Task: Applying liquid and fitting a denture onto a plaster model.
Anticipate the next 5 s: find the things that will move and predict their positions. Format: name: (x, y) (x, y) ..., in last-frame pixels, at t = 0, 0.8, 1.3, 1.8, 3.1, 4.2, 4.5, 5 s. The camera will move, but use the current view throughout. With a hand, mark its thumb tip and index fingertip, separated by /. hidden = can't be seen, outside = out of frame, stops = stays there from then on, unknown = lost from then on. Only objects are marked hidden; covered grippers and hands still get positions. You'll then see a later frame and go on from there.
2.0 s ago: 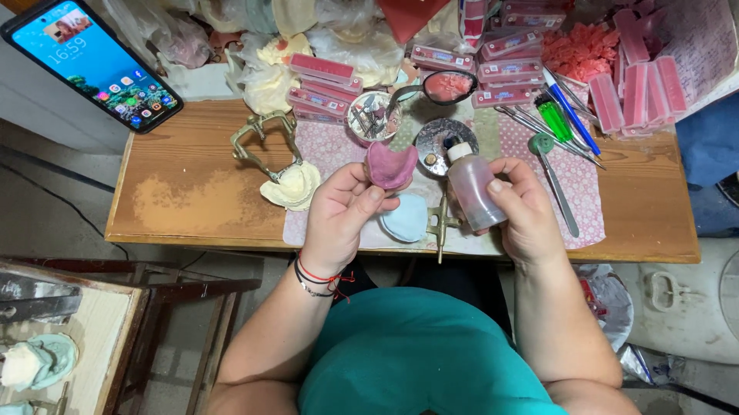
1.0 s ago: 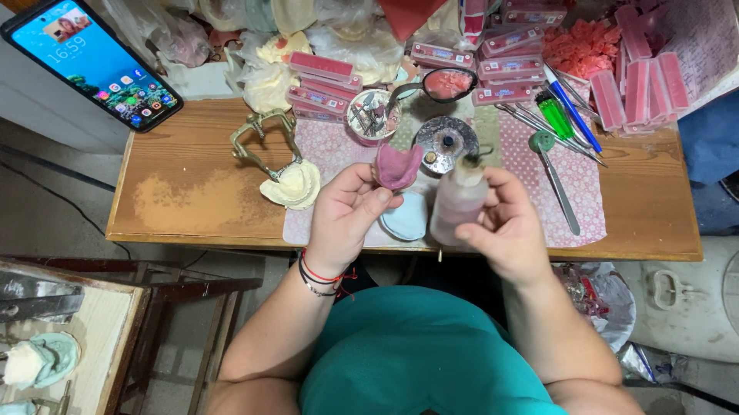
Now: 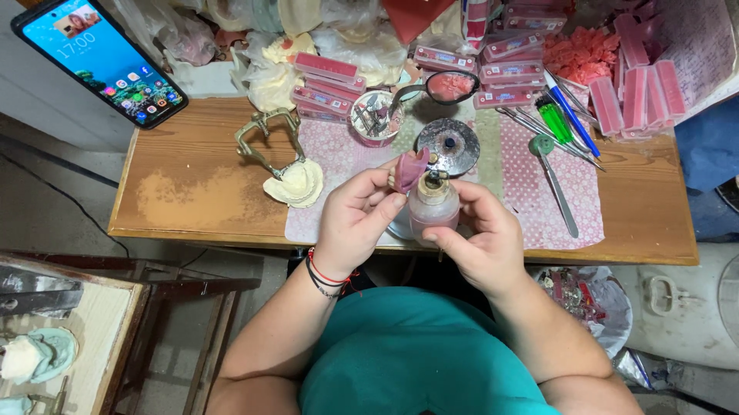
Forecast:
pink wax denture with teeth: (410, 169) (404, 171) (403, 168) (396, 168) stops
translucent plastic bottle with nozzle: (434, 209) (445, 207) (434, 215) (460, 201) (475, 190) (444, 209) (446, 204) (431, 216)
left hand: (405, 196)/(409, 183) (396, 195)/(401, 181) (396, 192)/(400, 179) (386, 190)/(390, 177) (382, 188)/(384, 177) (384, 188)/(392, 174) stops
right hand: (425, 232)/(442, 185) (438, 221)/(455, 181) (428, 230)/(443, 191) (459, 211)/(475, 178) (489, 183)/(492, 167) (437, 237)/(455, 181) (437, 229)/(453, 180) (425, 240)/(437, 194)

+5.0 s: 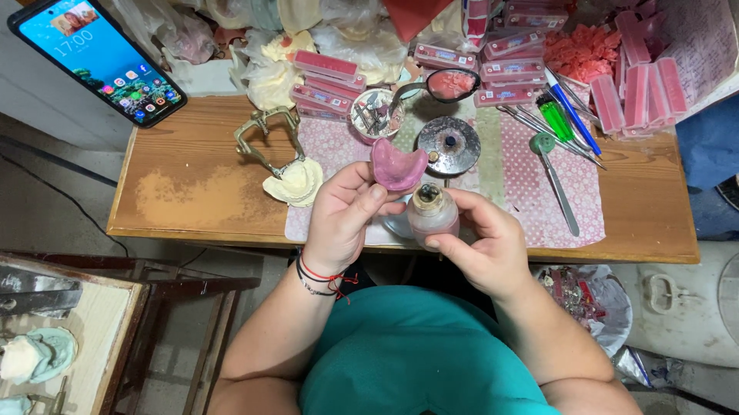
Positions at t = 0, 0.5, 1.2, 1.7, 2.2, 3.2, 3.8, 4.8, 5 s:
translucent plastic bottle with nozzle: (433, 217) (428, 215) (451, 201) (480, 187) (478, 190) (438, 228) (419, 231) (440, 227) (434, 231)
left hand: (385, 187)/(392, 174) (388, 184)/(393, 174) (383, 187)/(389, 176) (375, 186)/(381, 172) (378, 185)/(384, 172) (394, 191)/(393, 172) (408, 192)/(406, 171) (401, 190)/(396, 173) (406, 186)/(402, 169)
right hand: (427, 240)/(439, 194) (423, 234)/(434, 194) (446, 217)/(460, 179) (478, 196)/(490, 165) (487, 181)/(488, 165) (433, 258)/(447, 204) (416, 258)/(421, 207) (433, 248)/(441, 204) (429, 251)/(437, 209)

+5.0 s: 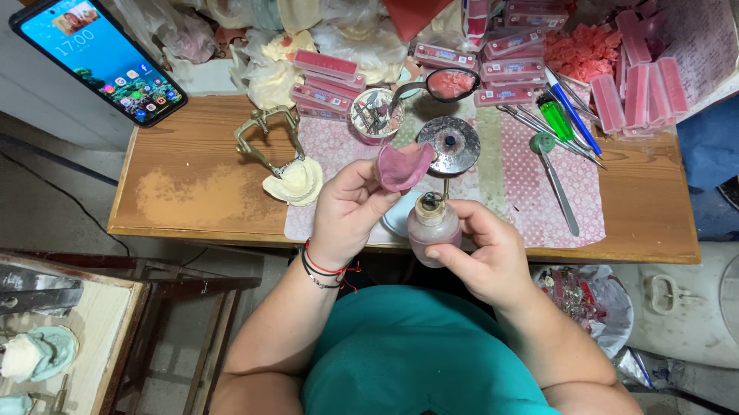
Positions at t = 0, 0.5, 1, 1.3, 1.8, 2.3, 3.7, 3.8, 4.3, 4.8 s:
pink wax denture with teeth: (403, 167) (402, 168) (407, 169) (406, 169) (409, 170) (406, 167) (404, 170) (405, 170) (309, 182) (301, 165)
translucent plastic bottle with nozzle: (434, 231) (445, 222) (422, 230) (424, 230) (436, 215) (435, 216) (442, 212) (444, 212) (517, 166) (590, 139)
left hand: (405, 186)/(401, 169) (405, 189)/(403, 170) (408, 190)/(404, 173) (408, 191)/(402, 177) (409, 192)/(407, 183) (406, 194)/(402, 180) (398, 193)/(396, 178) (399, 193)/(396, 178) (316, 209)/(309, 189) (293, 189)/(300, 174)
right hand: (429, 251)/(436, 209) (441, 240)/(449, 199) (417, 251)/(422, 209) (420, 250)/(426, 210) (427, 237)/(438, 191) (431, 234)/(440, 193) (437, 228)/(446, 192) (439, 228)/(448, 192) (505, 181)/(531, 148) (575, 151)/(598, 138)

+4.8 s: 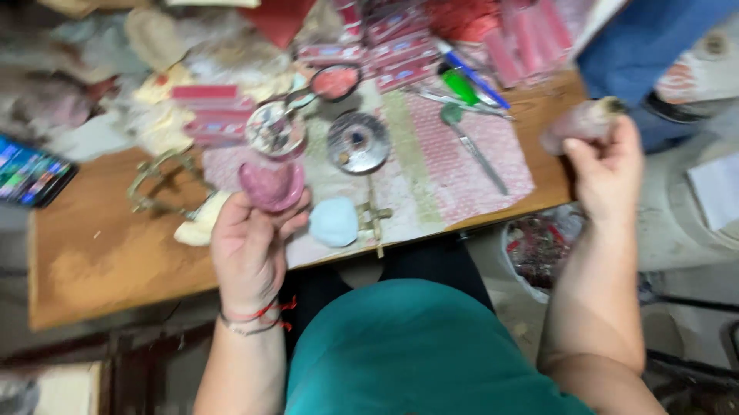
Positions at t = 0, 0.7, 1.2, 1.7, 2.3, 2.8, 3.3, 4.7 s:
pink wax denture with teeth: (271, 186) (374, 199) (385, 204) (387, 205) (386, 206) (383, 211) (397, 214) (426, 232)
translucent plastic bottle with nozzle: (581, 126) (659, 161) stops
blue plaster model on brass articulator arm: (336, 221) (336, 221) (336, 221) (336, 221) (336, 221) (405, 210) (417, 207) (426, 207)
left hand: (264, 212)/(272, 194) (364, 218)/(370, 206) (374, 218)/(378, 206) (379, 221)/(382, 200) (379, 228)/(362, 153) (385, 236)/(362, 165) (410, 250)/(370, 176) (406, 235)/(407, 172)
right hand: (567, 138)/(591, 121) (468, 201)/(466, 193) (453, 209)/(454, 199) (451, 207)/(451, 206) (450, 210)/(451, 203) (450, 211)/(450, 197) (466, 187)/(470, 181) (438, 163)/(437, 147)

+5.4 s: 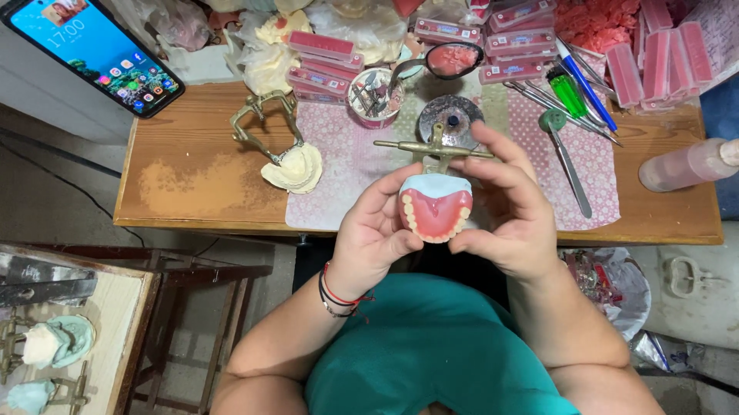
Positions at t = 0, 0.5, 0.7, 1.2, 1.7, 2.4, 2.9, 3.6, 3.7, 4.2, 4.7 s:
blue plaster model on brass articulator arm: (436, 187) (433, 193) (432, 196) (424, 186) (419, 195) (432, 207) (430, 200) stops
left hand: (420, 243)/(412, 167) (431, 260)/(414, 178) (426, 260)/(414, 179) (408, 234)/(404, 172) (414, 243)/(408, 179) (445, 250)/(424, 191) (445, 245)/(424, 194) stops
right hand: (455, 244)/(474, 162) (447, 252)/(466, 176) (443, 250)/(463, 182) (441, 240)/(471, 192) (441, 234)/(458, 200) (452, 205)/(467, 181) (442, 207)/(451, 176) (442, 199)/(447, 180) (442, 201)/(447, 177) (434, 203)/(442, 177) (429, 212)/(437, 178)

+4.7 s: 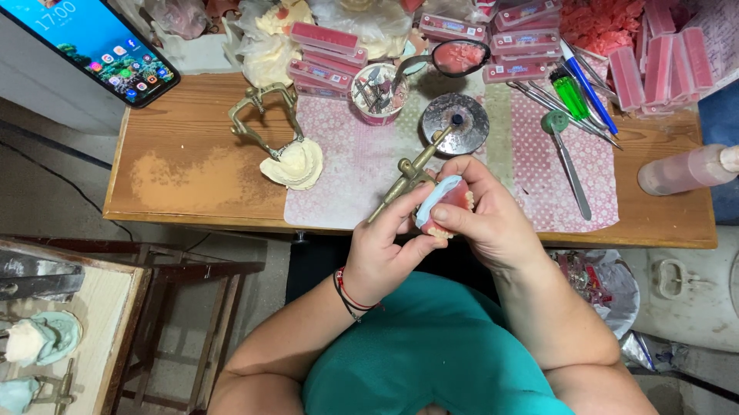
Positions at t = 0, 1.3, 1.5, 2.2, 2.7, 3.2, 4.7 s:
left hand: (447, 241)/(432, 192) (445, 239)/(429, 187) (447, 240)/(431, 189) (440, 235)/(420, 181) (438, 235)/(421, 180) (444, 238)/(430, 178) (440, 234)/(429, 183)
right hand: (434, 213)/(442, 178) (451, 187)/(449, 173) (452, 189)/(450, 175) (445, 198)/(449, 174) (440, 201)/(445, 171) (442, 206)/(445, 176) (445, 196)/(458, 168)

